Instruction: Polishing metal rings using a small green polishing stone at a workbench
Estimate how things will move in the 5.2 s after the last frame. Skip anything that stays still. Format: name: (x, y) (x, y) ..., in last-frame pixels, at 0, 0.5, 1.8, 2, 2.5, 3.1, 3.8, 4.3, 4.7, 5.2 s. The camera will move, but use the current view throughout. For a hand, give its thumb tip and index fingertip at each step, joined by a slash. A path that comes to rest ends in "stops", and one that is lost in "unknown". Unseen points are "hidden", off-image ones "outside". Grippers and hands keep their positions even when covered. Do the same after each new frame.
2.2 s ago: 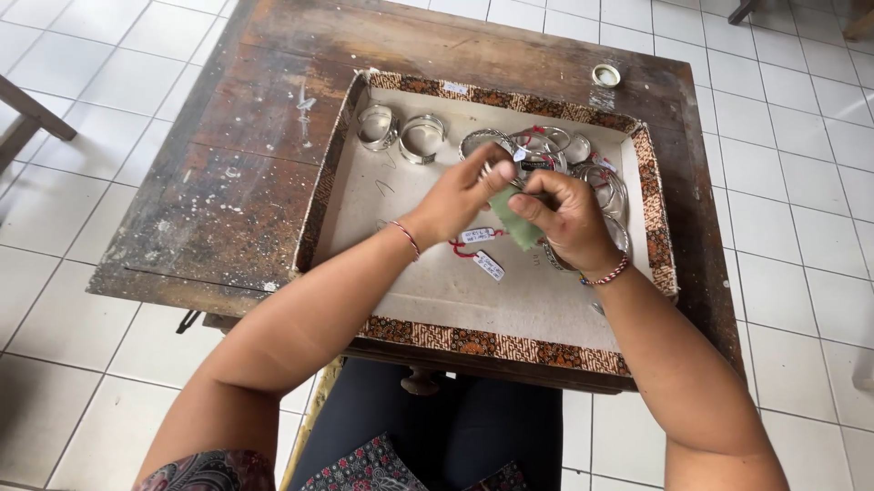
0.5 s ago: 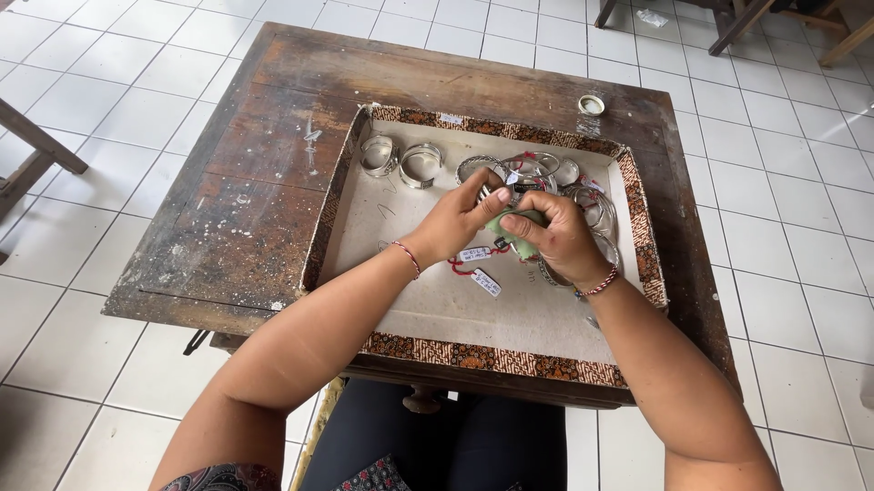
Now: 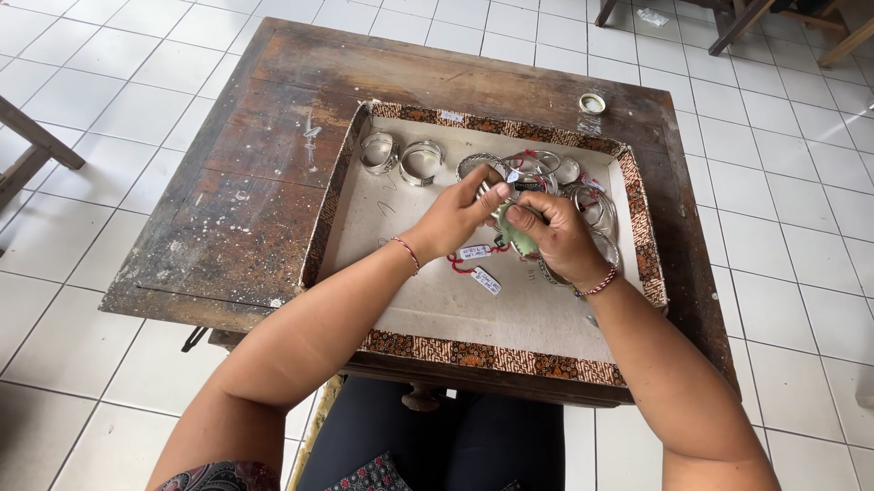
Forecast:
left hand: (509, 183)/(504, 189) (487, 164)/(499, 184) (491, 168)/(500, 188) (508, 187)/(503, 190) (511, 193)/(502, 191) (491, 165)/(499, 190) (508, 184)/(508, 189) (504, 184)/(498, 194) (514, 195)/(502, 185) (511, 190)/(501, 197)
right hand: (508, 201)/(514, 226) (504, 207)/(508, 223) (506, 208)/(508, 223) (510, 205)/(515, 230) (501, 224)/(509, 230) (507, 212)/(511, 225) (501, 218)/(509, 235) (498, 214)/(506, 226) (498, 225)/(496, 219) (502, 221)/(513, 233)

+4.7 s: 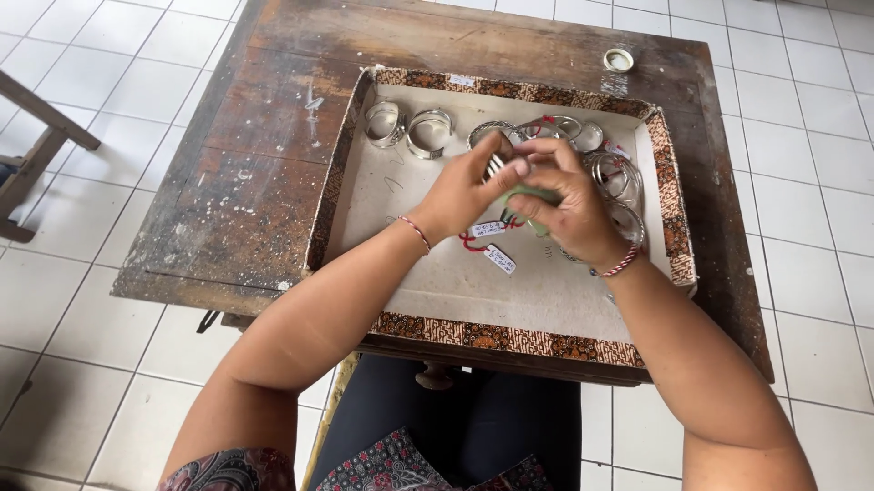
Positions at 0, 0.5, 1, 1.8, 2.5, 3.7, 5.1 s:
silver multi-band bangle: (498, 168) (499, 168) (500, 169) (504, 177) (514, 176) (504, 166) (509, 178)
left hand: (528, 166)/(515, 156) (523, 161)/(513, 169) (525, 161)/(516, 166) (497, 132)/(509, 167) (513, 162)/(512, 166) (523, 157)/(513, 160) (502, 140)/(511, 162)
right hand: (509, 200)/(507, 193) (514, 196)/(526, 208) (515, 196)/(525, 207) (526, 182)/(528, 199) (521, 192)/(529, 208) (517, 185)/(518, 201) (529, 178)/(534, 199)

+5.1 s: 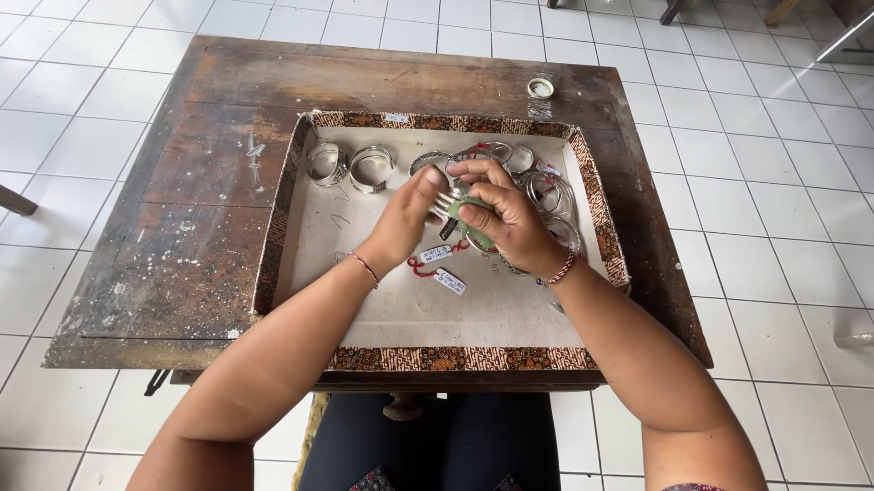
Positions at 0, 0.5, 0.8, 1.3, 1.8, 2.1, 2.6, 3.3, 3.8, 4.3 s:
left hand: (435, 172)/(449, 191) (427, 165)/(446, 192) (430, 166)/(445, 192) (425, 163)/(443, 191) (436, 166)/(463, 196) (456, 190)/(454, 195) (439, 173)/(448, 183) (442, 172)/(459, 188) (444, 180)/(458, 186) (439, 173)/(457, 188)

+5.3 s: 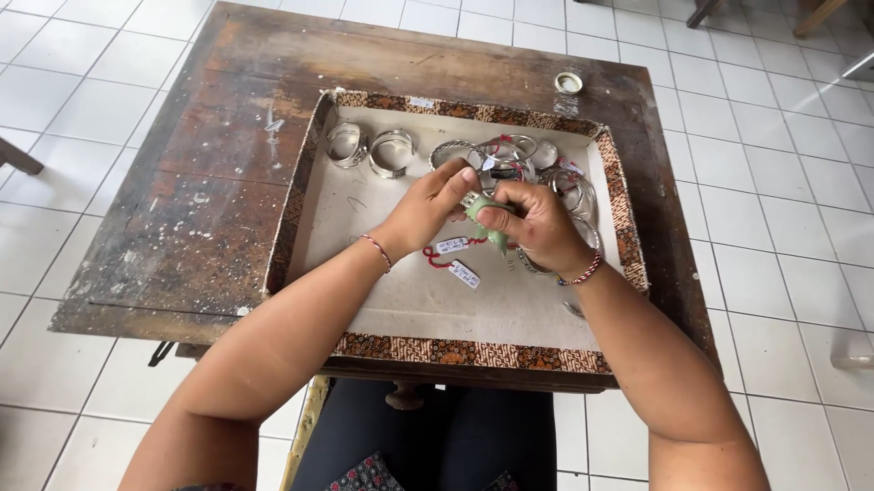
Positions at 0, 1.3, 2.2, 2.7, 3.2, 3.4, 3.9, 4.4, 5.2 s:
left hand: (475, 171)/(481, 182) (486, 187)/(478, 178) (480, 180)/(483, 183) (478, 168)/(479, 179) (458, 152)/(479, 171) (482, 177)/(486, 180) (456, 155)/(470, 171) (453, 151)/(470, 174) (473, 172)/(478, 183)
right hand: (478, 211)/(492, 226) (469, 213)/(486, 220) (487, 198)/(503, 223) (481, 203)/(490, 218) (489, 193)/(495, 213) (480, 199)/(493, 219) (477, 204)/(491, 217) (483, 200)/(493, 220) (483, 200)/(489, 221)

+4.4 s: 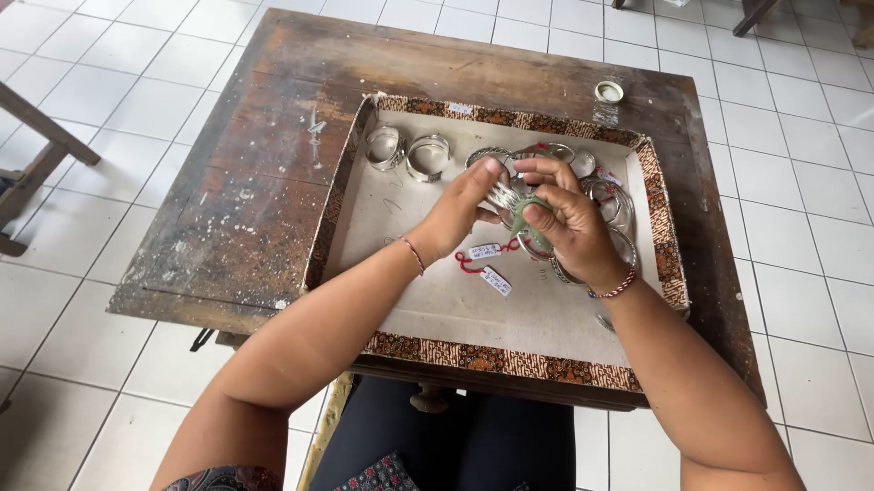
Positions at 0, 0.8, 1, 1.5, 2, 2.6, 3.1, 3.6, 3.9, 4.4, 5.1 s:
green polishing cloth: (530, 218) (524, 220) (539, 219) (538, 216) (538, 215) (531, 226) (530, 225) (534, 227) (527, 231) (535, 212) (552, 188)
silver multi-band bangle: (505, 199) (512, 201) (511, 196) (501, 198) (502, 200) (509, 200) (515, 198) (508, 209) (503, 202) (506, 207) (516, 222)
left hand: (494, 159)/(509, 182) (511, 180)/(514, 191) (504, 159)/(520, 188) (489, 160)/(503, 189) (494, 163)/(505, 190) (532, 187)/(532, 188) (525, 184)/(519, 194) (509, 178)/(517, 181) (515, 196)/(506, 205) (492, 158)/(502, 201) (500, 165)/(508, 208)
right hand: (523, 208)/(531, 228) (523, 209)/(527, 230) (535, 203)/(536, 220) (534, 207)/(531, 226) (531, 207)/(528, 228) (516, 222)/(520, 236) (513, 227)/(523, 237) (515, 223)/(524, 233) (510, 232)/(522, 230) (542, 188)/(544, 223) (561, 176)/(574, 164)

